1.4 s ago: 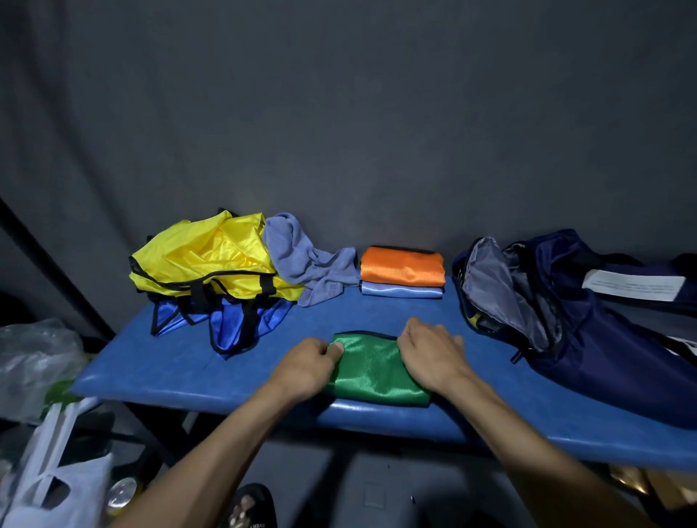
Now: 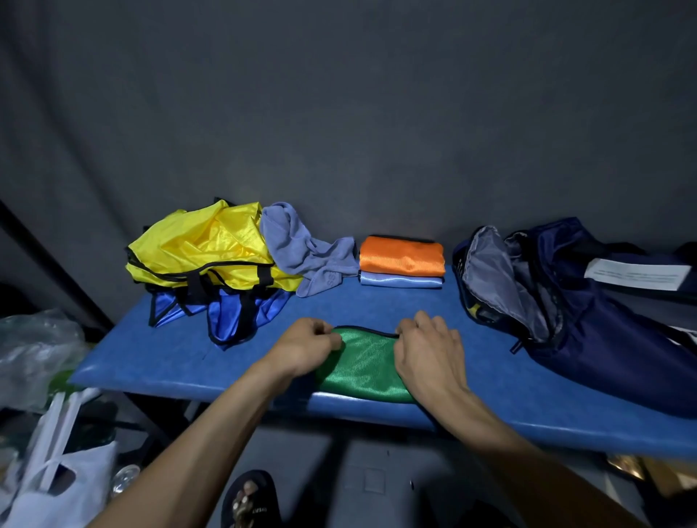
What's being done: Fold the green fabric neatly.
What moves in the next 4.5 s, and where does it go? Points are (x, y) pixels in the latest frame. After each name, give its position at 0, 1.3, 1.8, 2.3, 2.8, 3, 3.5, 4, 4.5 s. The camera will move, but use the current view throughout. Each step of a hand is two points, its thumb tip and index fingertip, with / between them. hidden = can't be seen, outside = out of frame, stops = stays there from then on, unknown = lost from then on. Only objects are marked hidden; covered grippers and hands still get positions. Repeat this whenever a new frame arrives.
green satin fabric: (367, 365) (377, 363) (383, 318) (404, 234) (404, 240) (400, 242) (409, 239) (401, 243) (401, 243)
left hand: (339, 339)/(336, 345) (337, 330)/(335, 338) (340, 296)/(344, 301) (372, 213)/(379, 214) (374, 218)/(364, 222) (368, 221)/(364, 223) (395, 230)/(394, 226) (391, 248)/(388, 236) (388, 251)/(386, 236)
right hand: (407, 339)/(405, 338) (396, 321)/(407, 331) (403, 275)/(413, 285) (438, 217)/(437, 215) (422, 245)/(428, 233) (419, 247)/(427, 231) (418, 249)/(429, 228) (412, 249)/(424, 236) (412, 251)/(420, 238)

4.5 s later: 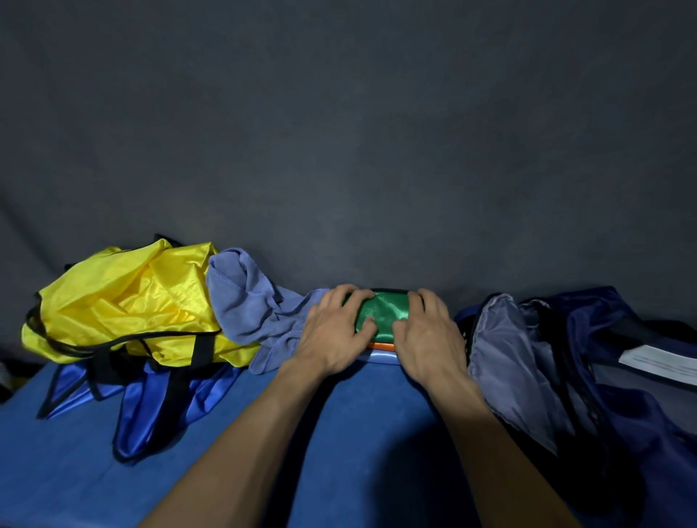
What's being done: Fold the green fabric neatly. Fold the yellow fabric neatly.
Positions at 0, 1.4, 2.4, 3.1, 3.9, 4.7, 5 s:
yellow bib with black trim: (131, 304) (101, 305) (295, 462) (305, 490) (263, 471) outside outside
left hand: (371, 318)/(371, 293) outside (204, 401)/(240, 337) (318, 372)/(296, 421) outside/(387, 506) (305, 447)/(306, 454) (280, 428)/(282, 438)
right hand: (402, 319)/(412, 299) (268, 405)/(269, 378) (417, 387)/(404, 365) (410, 407)/(401, 425) (380, 393)/(403, 402) (342, 493)/(341, 422) (383, 425)/(351, 402)

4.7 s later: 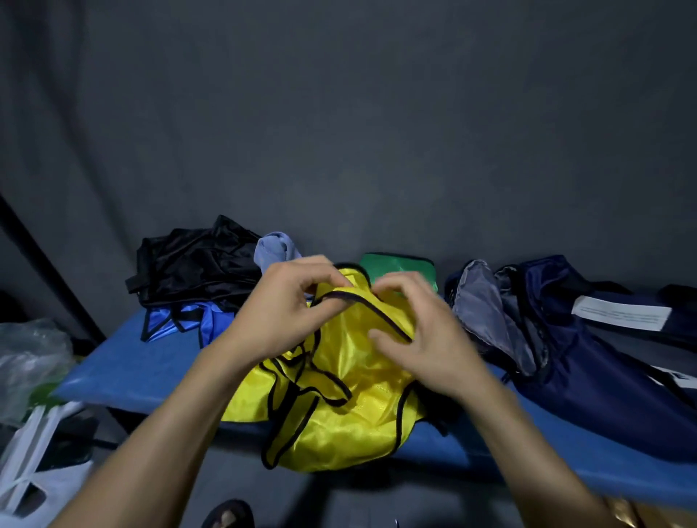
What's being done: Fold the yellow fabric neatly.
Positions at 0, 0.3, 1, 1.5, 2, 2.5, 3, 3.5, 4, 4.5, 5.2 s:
yellow bib with black trim: (340, 376) (343, 374) (340, 380) (342, 332) (185, 353) (222, 350) (410, 331) (366, 354) (301, 363) (343, 375) (347, 380)
left hand: (353, 298)/(354, 299) (338, 291)/(340, 295) (343, 310)/(337, 318) (299, 103)/(303, 107) unknown
right hand: (372, 334)/(371, 296) (395, 300)/(375, 291) (367, 316)/(355, 321) (446, 145)/(451, 139) (367, 197)/(363, 217) (481, 206)/(483, 221) outside (696, 55)/(683, 27) (652, 171)/(663, 188) (659, 139)/(637, 106) (564, 176)/(580, 158)

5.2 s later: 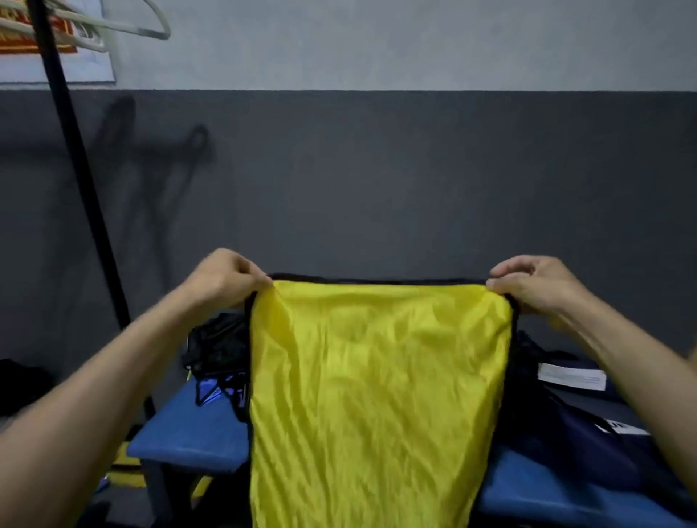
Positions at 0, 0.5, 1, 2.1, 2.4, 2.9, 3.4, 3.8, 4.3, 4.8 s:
yellow bib with black trim: (376, 405) (381, 464) (371, 473) (378, 464) (358, 454) (401, 442) (395, 434) (401, 409) (436, 392) (408, 416)
left hand: (271, 284)/(269, 290) (374, 331)/(375, 338) (365, 324)/(384, 329) (385, 341)/(374, 352) (368, 352)/(336, 343) (347, 350)/(323, 341) (363, 313)/(337, 301) (382, 266)/(356, 270) (379, 253)/(361, 252) (406, 233)/(368, 244)
right hand: (484, 286)/(490, 277) (382, 326)/(392, 320) (376, 328)/(392, 311) (403, 316)/(399, 304) (417, 299)/(419, 291) (433, 284)/(431, 271) (442, 276)/(430, 263) (461, 273)/(441, 258) (459, 244)/(437, 231) (449, 278)/(432, 257)

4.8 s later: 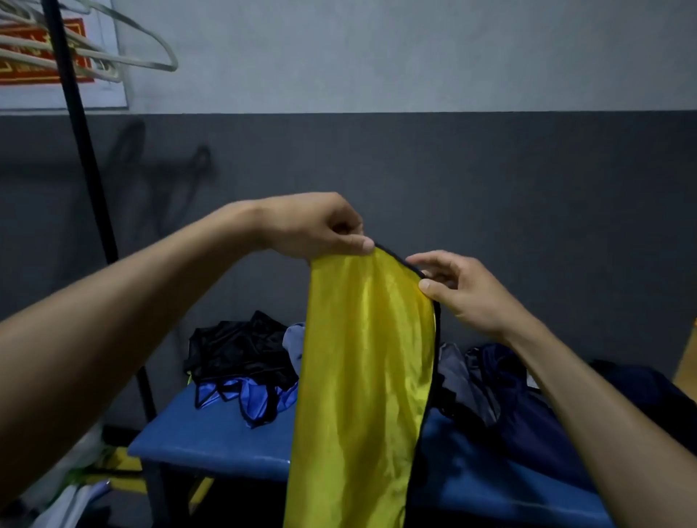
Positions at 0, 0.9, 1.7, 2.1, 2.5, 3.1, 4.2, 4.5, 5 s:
yellow bib with black trim: (362, 397) (391, 332) (318, 425) (335, 424) (335, 424) (351, 421) (349, 419) (350, 416) (357, 419)
left hand: (375, 243)/(343, 253) (326, 251)/(324, 276) (265, 395)/(266, 388) (358, 417)/(359, 413) (401, 433)/(402, 421) (430, 452)/(439, 432) (466, 424)/(464, 419) (468, 410)/(467, 412) (481, 405)/(474, 406)
right hand: (421, 284)/(406, 265) (356, 244)/(358, 240) (264, 372)/(257, 363) (373, 380)/(367, 379) (482, 417)/(498, 429) (489, 429)/(500, 433) (471, 425)/(477, 409) (482, 435)/(472, 381) (493, 431)/(492, 382)

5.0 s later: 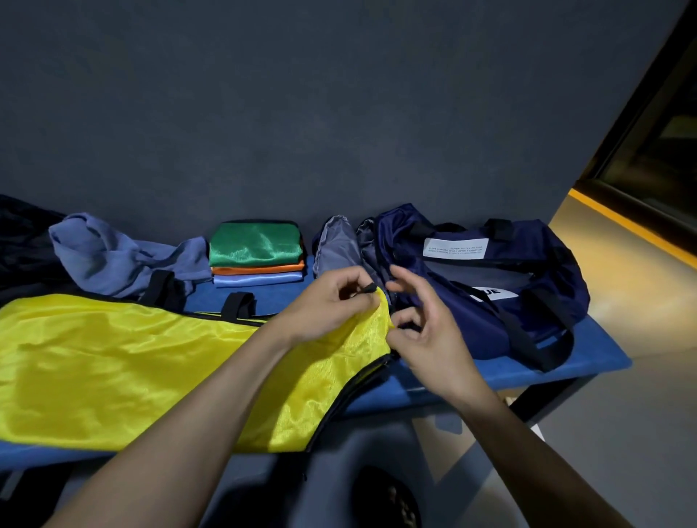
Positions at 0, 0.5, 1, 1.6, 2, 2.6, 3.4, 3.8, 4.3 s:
yellow bib with black trim: (174, 372) (175, 373) (167, 371) (166, 370) (171, 373) (174, 372) (221, 393) (210, 390) (183, 382)
left hand: (377, 299)/(368, 303) (385, 307)/(376, 305) (303, 325)/(303, 312) (257, 320)/(280, 302) (270, 361)/(274, 328) (266, 354)/(265, 313) (228, 368)/(232, 326) (285, 385)/(288, 336) (68, 297)/(104, 300)
right hand: (391, 330)/(391, 268) (399, 325)/(387, 332) (384, 313)/(385, 318) (390, 296)/(400, 320) (390, 290)/(401, 318) (394, 286)/(401, 316) (412, 237)/(435, 268) (372, 236)/(375, 242) (113, 273)/(119, 280)

